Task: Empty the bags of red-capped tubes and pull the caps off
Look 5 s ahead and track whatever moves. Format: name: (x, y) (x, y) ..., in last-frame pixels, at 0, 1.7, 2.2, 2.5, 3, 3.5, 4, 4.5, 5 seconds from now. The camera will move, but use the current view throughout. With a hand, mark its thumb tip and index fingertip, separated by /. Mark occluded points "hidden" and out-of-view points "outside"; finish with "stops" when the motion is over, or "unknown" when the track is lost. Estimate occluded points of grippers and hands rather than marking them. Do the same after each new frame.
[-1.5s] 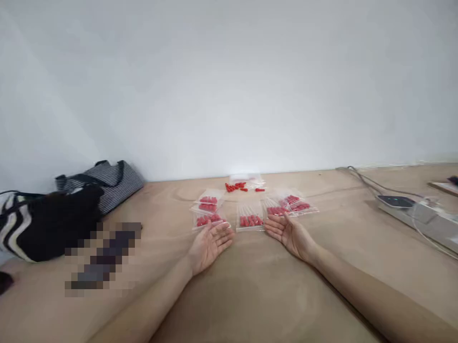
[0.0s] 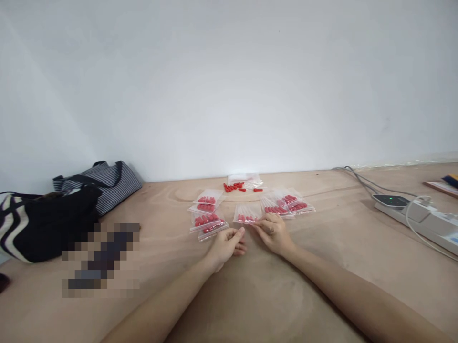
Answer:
clear zip bag of red-capped tubes: (248, 216) (247, 217) (245, 218) (245, 226) (253, 237) (243, 237) stops
left hand: (245, 229)/(243, 239) (250, 230)/(242, 235) (247, 233)/(242, 238) (236, 243)/(242, 228) (245, 255)/(251, 249) (230, 248)/(235, 235) stops
right hand: (256, 226)/(253, 229) (244, 227)/(242, 230) unknown

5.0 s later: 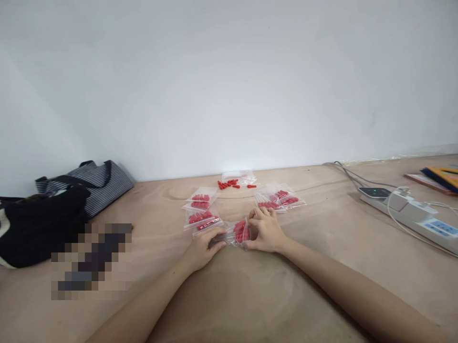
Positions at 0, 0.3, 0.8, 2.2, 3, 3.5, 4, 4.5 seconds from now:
clear zip bag of red-capped tubes: (236, 233) (236, 235) (235, 233) (235, 234) (233, 236) (229, 232) stops
bunch of red-capped tubes: hidden hidden hidden hidden (250, 234) (261, 222) (266, 209) (255, 211)
left hand: (224, 243)/(228, 234) (224, 243)/(228, 235) (222, 242)/(227, 235) (222, 242)/(226, 235) (220, 242)/(224, 236) (213, 240)/(217, 235) stops
right hand: (244, 246)/(248, 232) (244, 247)/(249, 235) (250, 238)/(254, 233) (247, 241)/(246, 234) (252, 242)/(246, 235) (264, 227)/(263, 222) (267, 215)/(265, 210) (250, 212)/(253, 212)

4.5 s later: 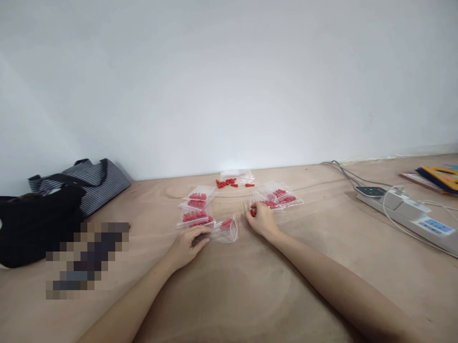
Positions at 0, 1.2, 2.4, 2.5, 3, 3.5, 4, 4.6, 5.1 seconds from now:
clear zip bag of red-capped tubes: (224, 231) (228, 235) (226, 239) (226, 239) (226, 242) (226, 243) (226, 248) stops
bunch of red-capped tubes: (252, 210) (244, 215) stops
bunch of red-capped tubes: hidden hidden hidden hidden (236, 241) (253, 225) (269, 205) (251, 215) (250, 217)
left hand: (207, 239)/(212, 234) (210, 241)/(213, 246) (214, 243)/(217, 240) (214, 243)/(217, 240) (214, 244)/(218, 237) (213, 245)/(219, 234) (223, 227)/(224, 226) (239, 209)/(240, 207) (224, 239)/(232, 235)
right hand: (248, 211)/(250, 211) (239, 232)/(237, 223) (234, 248)/(237, 238) (234, 250)/(237, 238) (236, 249)/(239, 240) (255, 228)/(251, 227) (273, 206)/(274, 212) (248, 215)/(252, 224) (251, 229)/(244, 224)

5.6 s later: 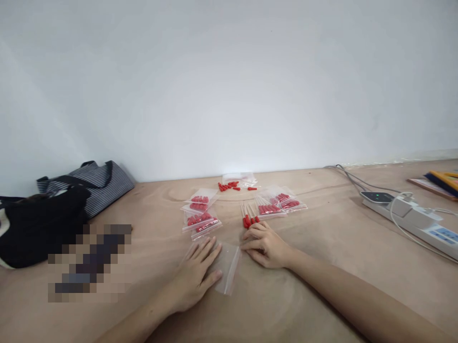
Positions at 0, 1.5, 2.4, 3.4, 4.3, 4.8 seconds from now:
clear zip bag of red-capped tubes: (220, 267) (162, 248) stops
clear zip bag of red-capped tubes: (204, 227) (230, 246) (230, 242) stops
left hand: (218, 274)/(222, 247) (250, 271)/(249, 251) (239, 247)/(236, 257) (244, 250)/(234, 250) (237, 246)/(240, 249) (236, 245)/(235, 250)
right hand: (250, 252)/(240, 253) (250, 240)/(245, 241) (251, 241)/(249, 239) (241, 243)/(242, 244) (243, 240)/(245, 245) (239, 248)/(245, 252)

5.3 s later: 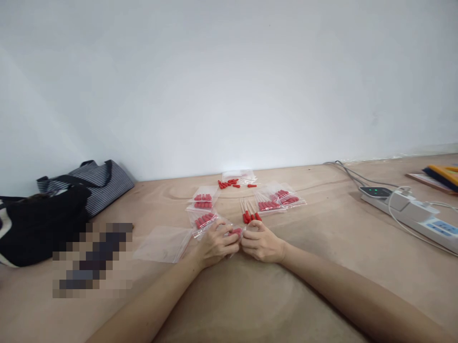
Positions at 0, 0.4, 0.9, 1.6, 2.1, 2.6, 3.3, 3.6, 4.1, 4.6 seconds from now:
bunch of red-capped tubes: hidden hidden hidden hidden (233, 240) (235, 241) (281, 204) (268, 206) (257, 215) (257, 214)
left hand: (235, 241)/(234, 247) (229, 246)/(236, 226) (226, 248)/(232, 226) (225, 248)/(232, 228) (224, 246)/(229, 227) (225, 245)/(229, 227) (224, 245)/(229, 228) (224, 245)/(229, 228) (225, 247)/(230, 230) (230, 247)/(234, 233)

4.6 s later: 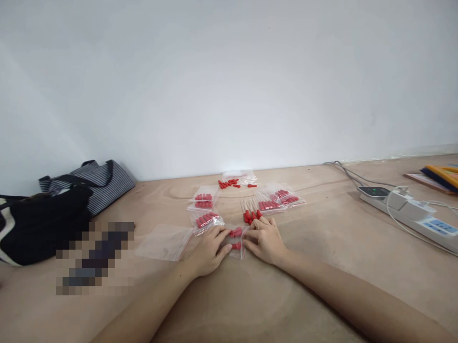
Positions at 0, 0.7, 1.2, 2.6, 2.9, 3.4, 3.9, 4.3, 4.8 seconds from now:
clear zip bag of red-capped tubes: (232, 240) (232, 239) (233, 241) (232, 242) (232, 243) (185, 225) (171, 227) (167, 228) (167, 228)
bunch of red-capped tubes: hidden hidden (239, 242) (281, 214) (263, 211) (259, 211) (256, 212) (259, 214) (261, 216)
left hand: (230, 245)/(234, 232) (230, 242)/(234, 233) (231, 245)/(235, 231) (220, 237)/(220, 224) (218, 240)/(216, 227) (173, 220)/(171, 217) (177, 231)/(175, 222) (223, 229)/(226, 222) (258, 225)/(259, 208)
right hand: (243, 240)/(242, 239) (237, 250)/(239, 234) (236, 247)/(236, 240) (274, 215)/(282, 217) (259, 208)/(265, 212) (256, 206)/(260, 207) (254, 213)/(250, 211) (270, 208)/(268, 203) (275, 198)/(280, 207)

